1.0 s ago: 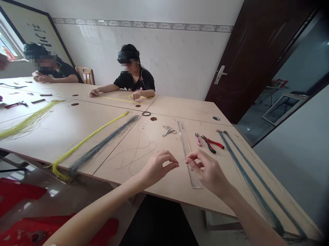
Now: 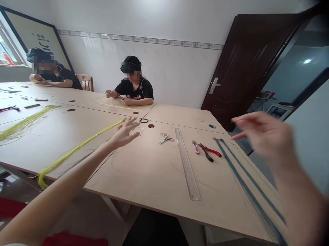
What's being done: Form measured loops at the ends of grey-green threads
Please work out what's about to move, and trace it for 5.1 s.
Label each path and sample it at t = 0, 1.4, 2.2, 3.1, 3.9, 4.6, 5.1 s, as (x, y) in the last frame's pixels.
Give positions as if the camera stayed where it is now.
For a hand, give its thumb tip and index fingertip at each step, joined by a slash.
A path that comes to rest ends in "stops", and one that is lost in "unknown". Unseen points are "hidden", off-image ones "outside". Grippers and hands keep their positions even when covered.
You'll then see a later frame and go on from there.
clear plastic ruler: (186, 161) (186, 161) (186, 161) (186, 161) (185, 162) (202, 160) (224, 158)
single grey-green thread: hidden (179, 158) (181, 157) (177, 165) (172, 182) stops
left hand: (143, 135)/(143, 128) (178, 160)/(176, 164) (178, 159)/(176, 163) (167, 142)/(167, 144) (160, 136)/(159, 138) (170, 146)/(169, 150) (180, 160)/(179, 165)

